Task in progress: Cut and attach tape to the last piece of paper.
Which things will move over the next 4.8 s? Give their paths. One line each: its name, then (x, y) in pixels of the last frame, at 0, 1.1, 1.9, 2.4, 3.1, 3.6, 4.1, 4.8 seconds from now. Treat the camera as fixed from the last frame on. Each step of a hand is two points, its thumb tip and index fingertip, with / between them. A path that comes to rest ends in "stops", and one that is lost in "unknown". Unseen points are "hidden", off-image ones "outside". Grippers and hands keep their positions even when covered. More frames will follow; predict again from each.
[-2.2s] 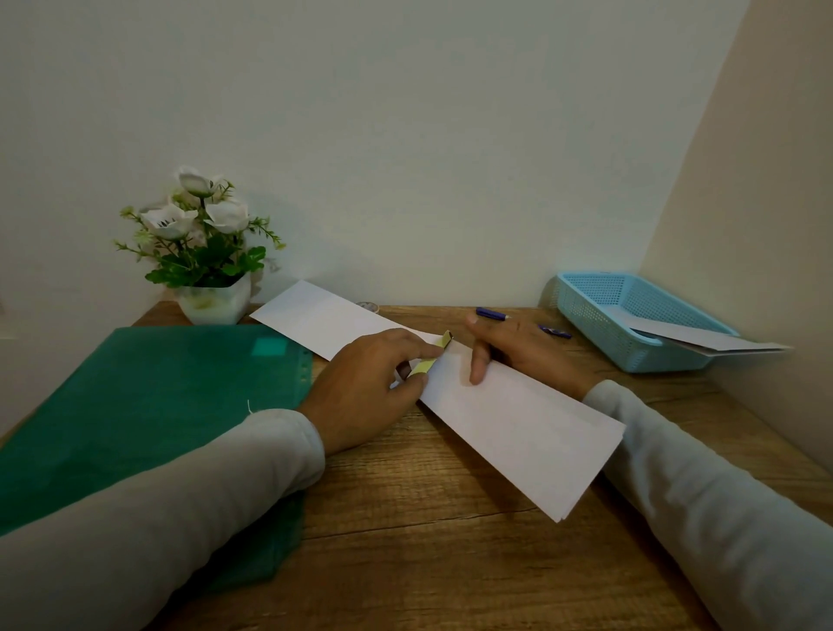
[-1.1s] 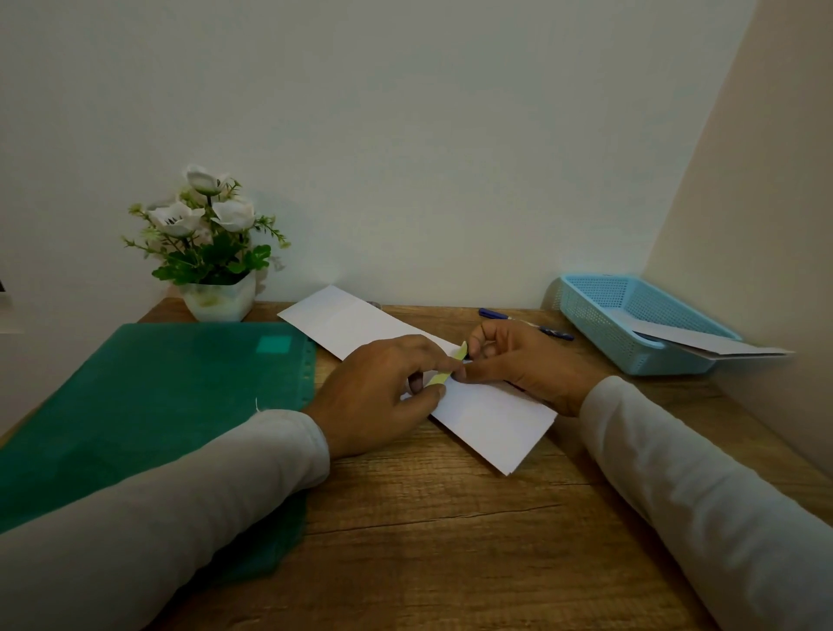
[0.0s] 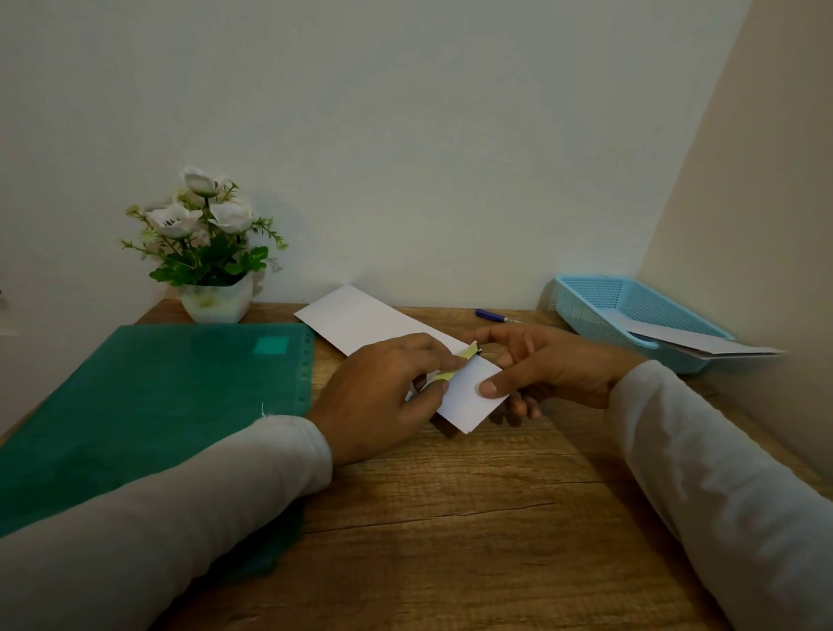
white envelope: (380, 328) (383, 312) (384, 312) (389, 315) (421, 288) (437, 224) (432, 285) (429, 289)
left hand: (450, 380)/(466, 354) (447, 364)/(468, 332) (448, 364)/(468, 329) (455, 368)/(477, 333) (418, 265)/(416, 204) (402, 151)/(433, 149) (384, 157)/(373, 117) (392, 115)/(410, 84)
right hand: (480, 389)/(457, 341) (466, 356)/(452, 343) (463, 356)/(456, 353) (456, 354)/(445, 354) (482, 223)/(462, 240) (467, 191)/(452, 167) (489, 189)/(487, 167) (476, 138)/(474, 97)

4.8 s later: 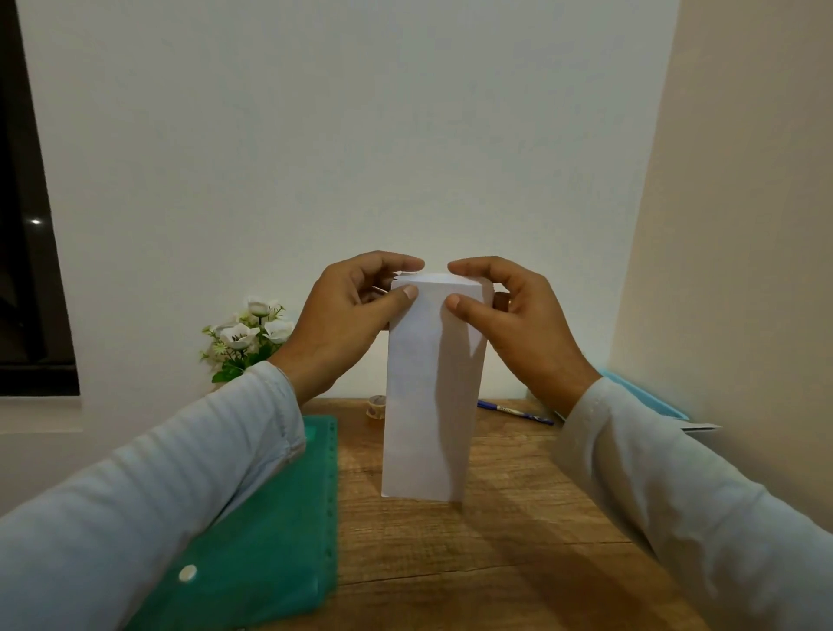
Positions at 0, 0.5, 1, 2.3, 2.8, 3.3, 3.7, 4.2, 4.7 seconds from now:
white envelope: (432, 388) (423, 390) (490, 449) (433, 499) (420, 497) (454, 506) stops
left hand: (407, 283)/(417, 265) (396, 278)/(406, 277) (394, 408)/(387, 425) (397, 481)/(408, 478) (393, 483)/(405, 480) (397, 481)/(405, 471) (394, 481)/(401, 478) (398, 482)/(408, 461) (395, 474)/(398, 474)
right hand: (457, 294)/(455, 270) (451, 353)/(446, 328) (468, 391)/(462, 378) (421, 471)/(401, 465) (416, 469)/(393, 467) (430, 453)/(401, 452) (428, 449)/(403, 451) (426, 451)/(400, 453) (418, 454)/(394, 457)

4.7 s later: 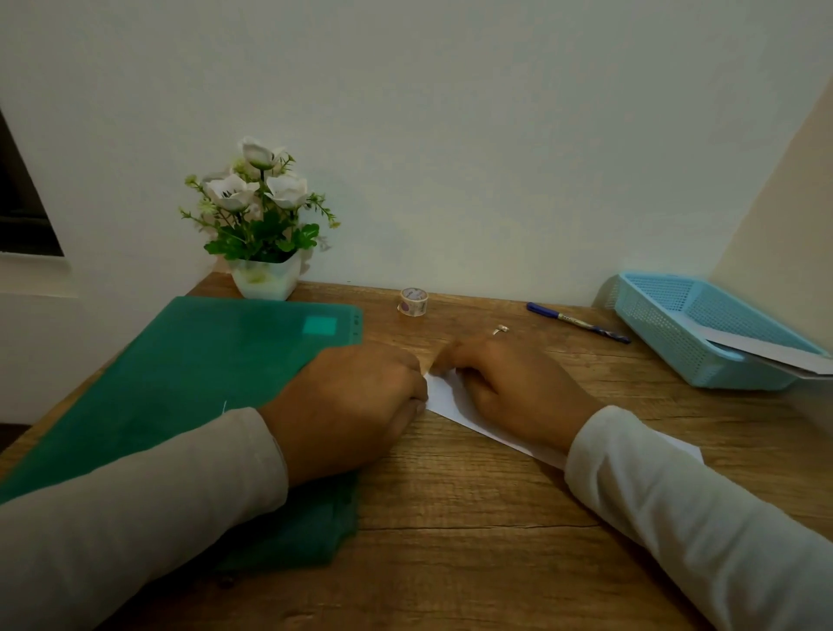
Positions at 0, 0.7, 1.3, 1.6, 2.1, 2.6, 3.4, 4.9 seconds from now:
white envelope: (501, 433) (515, 435) (634, 427) (533, 443) (551, 441) stops
small patterned tape roll: (413, 302) (413, 302) (413, 302) (413, 302) (421, 305) (427, 316) (453, 335) (452, 343)
left hand: (435, 391)/(436, 388) (442, 399)/(445, 385) (437, 400)/(431, 397) (432, 405)/(426, 402) (432, 316)/(424, 295) (422, 292)/(409, 317) (455, 350)/(449, 343) (452, 363)/(460, 352)
right hand: (463, 366)/(431, 366) (476, 362)/(441, 356) (454, 382)/(424, 384) (474, 364)/(439, 359) (462, 364)/(441, 361) (459, 363)/(441, 361) (470, 342)/(457, 335) (466, 346)/(463, 333)

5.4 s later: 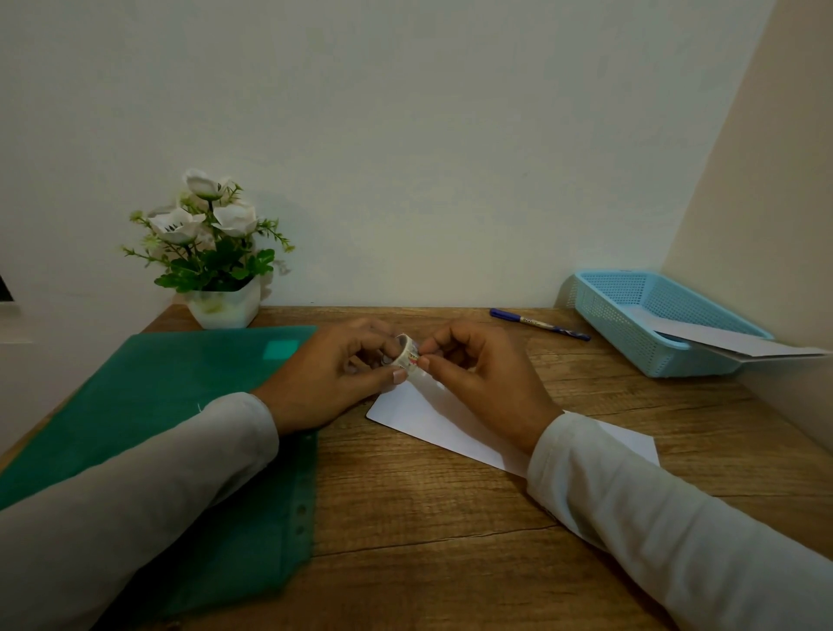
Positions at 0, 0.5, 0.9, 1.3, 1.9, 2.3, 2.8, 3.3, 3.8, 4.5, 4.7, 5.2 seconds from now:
white envelope: (488, 448) (488, 448) (488, 448) (488, 448) (488, 448) (488, 448) (488, 448) (488, 448) (491, 439) (478, 419) (452, 407) (426, 407)
small patterned tape roll: (405, 353) (406, 348) (405, 348) (405, 349) (401, 350) (378, 352) (383, 347) (389, 341) stops
small piece of patterned tape: hidden hidden hidden hidden (442, 326) (428, 343) (416, 343) (412, 350) (438, 344) (463, 326) (476, 329) (469, 348)
left hand: (403, 374)/(415, 359) (399, 365)/(412, 356) (399, 367)/(409, 361) (400, 368)/(409, 361) (392, 365)/(400, 354) (375, 352)/(385, 337) (402, 326)/(400, 312) (414, 355)/(411, 326) (424, 383)/(421, 329) (423, 436)/(405, 382) (416, 440)/(401, 378) (357, 389)/(354, 374)
right hand: (422, 361)/(419, 352) (428, 353)/(426, 353) (421, 362)/(422, 352) (426, 357)/(423, 355) (449, 329)/(450, 334) (440, 344)/(439, 346) (431, 350)/(431, 347) (423, 351)/(428, 331) (440, 346)/(452, 335) (469, 327)/(479, 319) (479, 332)/(489, 324) (469, 354)/(477, 344)

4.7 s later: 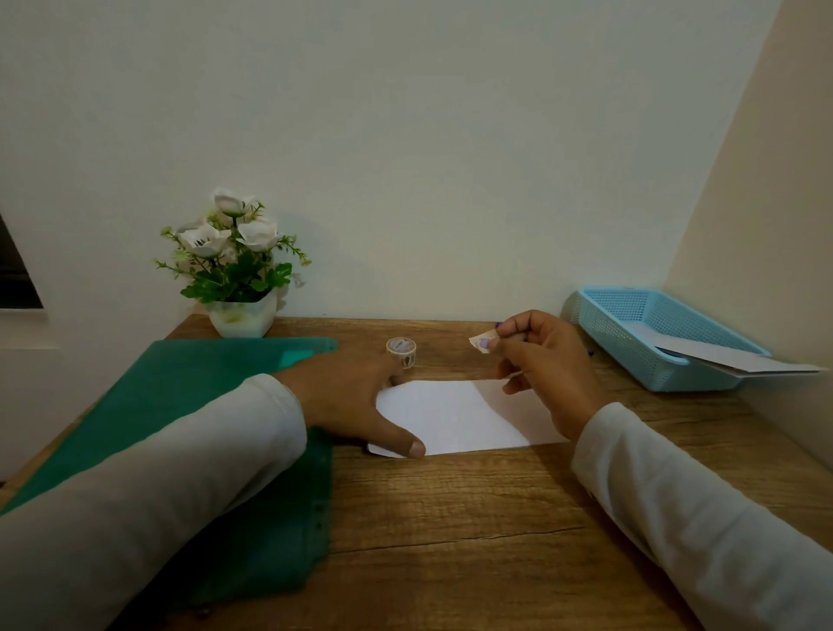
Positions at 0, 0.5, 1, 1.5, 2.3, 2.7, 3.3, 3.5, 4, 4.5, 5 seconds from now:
white envelope: (462, 415) (437, 415) (445, 420) (439, 416) (461, 438) stops
small piece of patterned tape: (484, 342) (477, 360) (478, 353) (499, 358) (490, 378) (484, 379) (484, 378) (482, 378) (484, 381) (479, 381) hidden
left hand: (427, 447)/(412, 388) (370, 397)/(367, 383) (448, 428)/(453, 388) (444, 424)/(448, 383) (482, 405)/(472, 369) (477, 407)/(481, 372) (477, 407)/(481, 371) (477, 406)/(482, 370) (477, 406)/(482, 374) (476, 407)/(474, 371) (477, 407)/(471, 371)
right hand: (486, 344)/(496, 337) (477, 365)/(484, 356) (484, 357)/(490, 349) (502, 360)/(502, 358) (492, 374)/(497, 375) (487, 376)/(491, 377) (488, 372)/(490, 378) (489, 372)/(491, 377) (487, 373)/(497, 371) (500, 378)/(483, 376) (494, 393)/(475, 377)

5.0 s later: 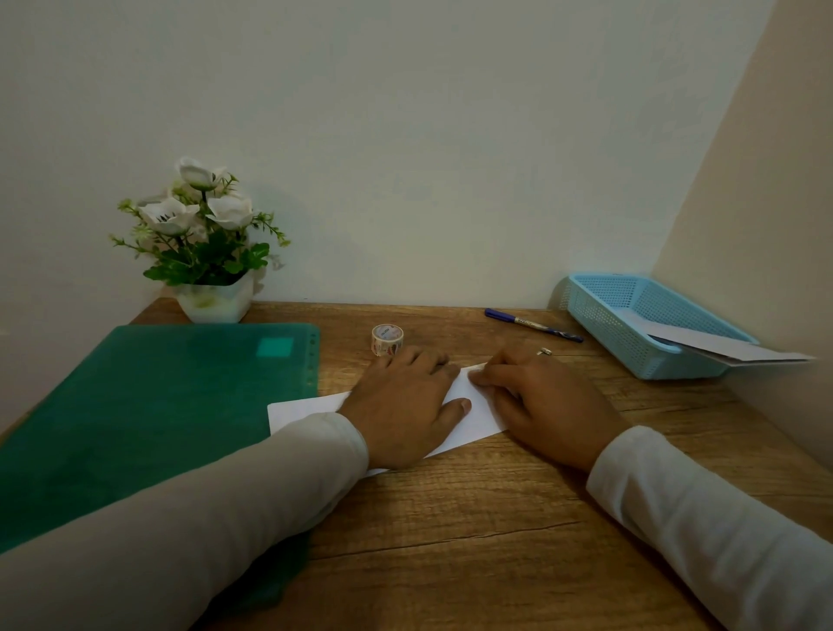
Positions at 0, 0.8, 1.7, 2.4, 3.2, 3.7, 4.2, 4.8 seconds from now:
white envelope: (453, 432) (453, 432) (453, 432) (453, 432) (453, 432) (453, 432) (432, 405) (423, 427)
left hand: (467, 396)/(461, 358) (467, 397)/(460, 360) (467, 396)/(460, 359) (467, 397)/(458, 358) (467, 396)/(458, 358) (467, 396)/(458, 359) (459, 429)/(427, 369) (439, 380)/(442, 370)
right hand: (485, 381)/(465, 365) (481, 379)/(469, 360) (474, 384)/(459, 364) (470, 380)/(462, 367) (470, 378)/(460, 364) (468, 378)/(468, 367) (473, 383)/(477, 368) (497, 361)/(505, 334)

